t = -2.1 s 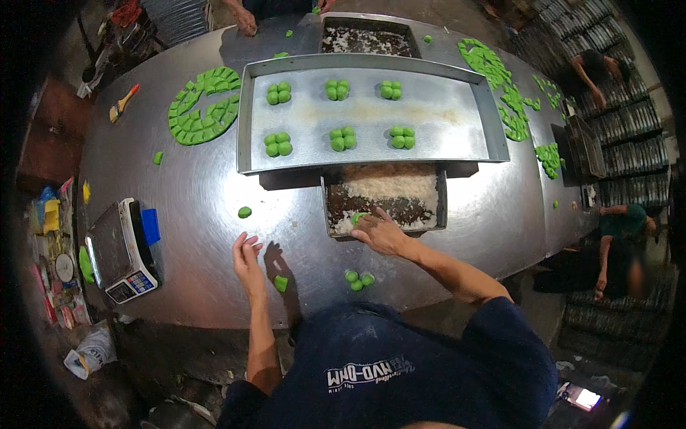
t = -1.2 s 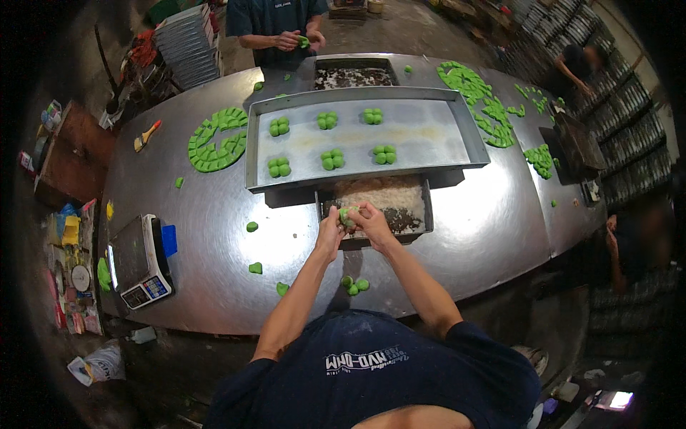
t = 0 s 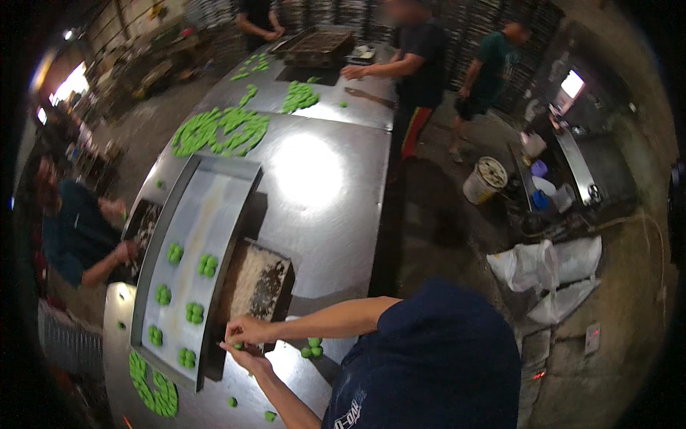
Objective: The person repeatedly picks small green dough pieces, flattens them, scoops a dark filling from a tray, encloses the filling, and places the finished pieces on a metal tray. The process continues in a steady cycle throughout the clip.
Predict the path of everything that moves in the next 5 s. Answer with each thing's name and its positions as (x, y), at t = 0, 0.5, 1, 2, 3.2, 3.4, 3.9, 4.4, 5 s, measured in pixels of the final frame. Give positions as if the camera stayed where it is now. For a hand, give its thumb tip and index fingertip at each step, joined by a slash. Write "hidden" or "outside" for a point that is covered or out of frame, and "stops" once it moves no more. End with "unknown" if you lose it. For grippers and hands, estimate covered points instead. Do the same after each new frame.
green dough piece: (237, 345) (243, 348) (251, 364) (270, 394) (313, 342) hidden hidden hidden hidden
cluster of green dough balls: (313, 347) (313, 347) (313, 347) (313, 347) (315, 340) (315, 345) (267, 298) (224, 227) (223, 224)
green dough piece: (294, 404) (294, 404) (294, 404) (294, 404) (294, 404) (294, 404) (288, 400) (301, 404) (267, 365)
left hand: (221, 344)/(228, 327) (213, 347)/(224, 323) (246, 362)/(252, 348) (254, 400)/(269, 381) (324, 347)/(305, 342) (321, 348)/(297, 345) (291, 393)/(282, 394) (308, 402)/(296, 404) (263, 367)/(258, 360)
right hand: (229, 344)/(229, 341) (237, 349)/(232, 338) (254, 363)/(257, 361) (230, 328)/(215, 317) (321, 337)/(303, 339) (330, 344)/(305, 344) (276, 308)/(264, 299) (226, 237)/(218, 218) (274, 367)/(258, 363)

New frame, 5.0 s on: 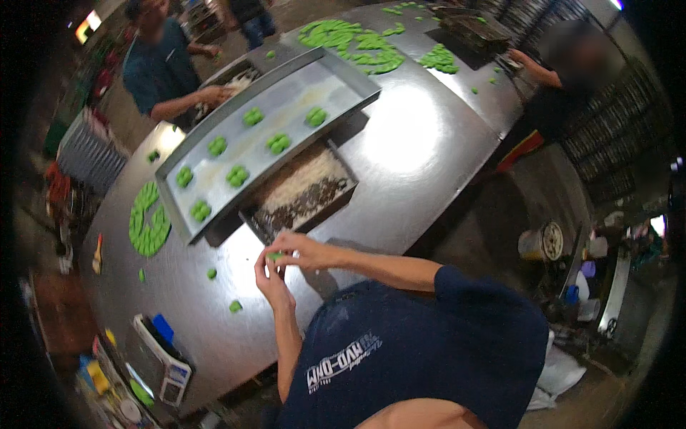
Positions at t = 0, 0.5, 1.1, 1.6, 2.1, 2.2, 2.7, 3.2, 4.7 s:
green dough piece: (275, 257) (284, 220) (292, 188) (295, 205) (285, 203) (282, 194) (273, 207) (269, 204) (268, 263)
left hand: (267, 258)/(267, 251) (295, 272)/(294, 253) (241, 266)/(246, 259) (239, 285)/(244, 277) (241, 288)/(246, 280) (238, 293)/(243, 284) (251, 212)/(262, 205) (273, 209)/(270, 201) (245, 250)/(269, 227)
right hand: (279, 264)/(266, 253) (291, 276)/(282, 271) (299, 192)/(295, 188) (298, 203)/(293, 196) (289, 208)/(284, 200) (289, 199)/(284, 190) (280, 200)/(273, 198) (276, 205)/(270, 196) (267, 253)/(267, 250)

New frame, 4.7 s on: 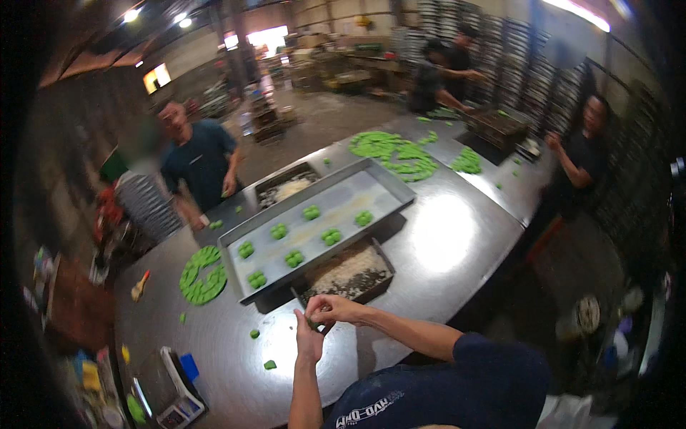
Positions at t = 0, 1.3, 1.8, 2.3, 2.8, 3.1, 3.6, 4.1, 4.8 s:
green dough piece: (313, 322) (301, 347) (345, 349) stops
green dough piece: (254, 334) (254, 334) (254, 334) (262, 336) (291, 336) (307, 331) (331, 322) (330, 305) (327, 285)
left hand: (295, 310)/(318, 298) (280, 338)/(301, 328) (256, 366)/(264, 363) (267, 337)/(267, 335) (292, 341)/(299, 342) (316, 337)/(318, 324) (338, 328)/(312, 313) (286, 354)/(289, 350) (296, 316)/(301, 311)
right hand: (312, 317)/(313, 316) (305, 365)/(297, 347) (353, 356)/(353, 348) (314, 359)/(313, 355) (298, 343)/(294, 332) (318, 336)/(315, 330) (328, 312)/(327, 315) (345, 308)/(339, 310) (325, 293)/(325, 287)

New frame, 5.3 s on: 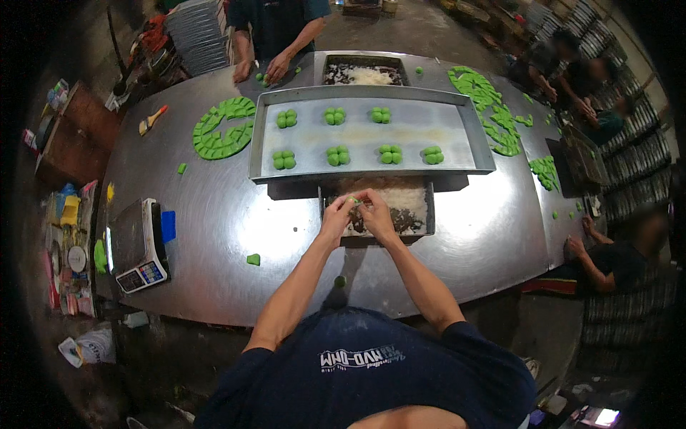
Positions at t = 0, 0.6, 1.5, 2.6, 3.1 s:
green dough piece: (354, 201) (353, 208) (362, 205) (369, 223) (337, 270)
left hand: (349, 197)/(354, 196) (354, 213)/(356, 202) (355, 181)/(374, 182) (362, 204)/(374, 210) (319, 252)/(309, 235)
right hand: (358, 206)/(356, 194) (359, 208)/(361, 204) (366, 202)/(371, 197) (369, 202)/(369, 202) (337, 275)/(337, 262)

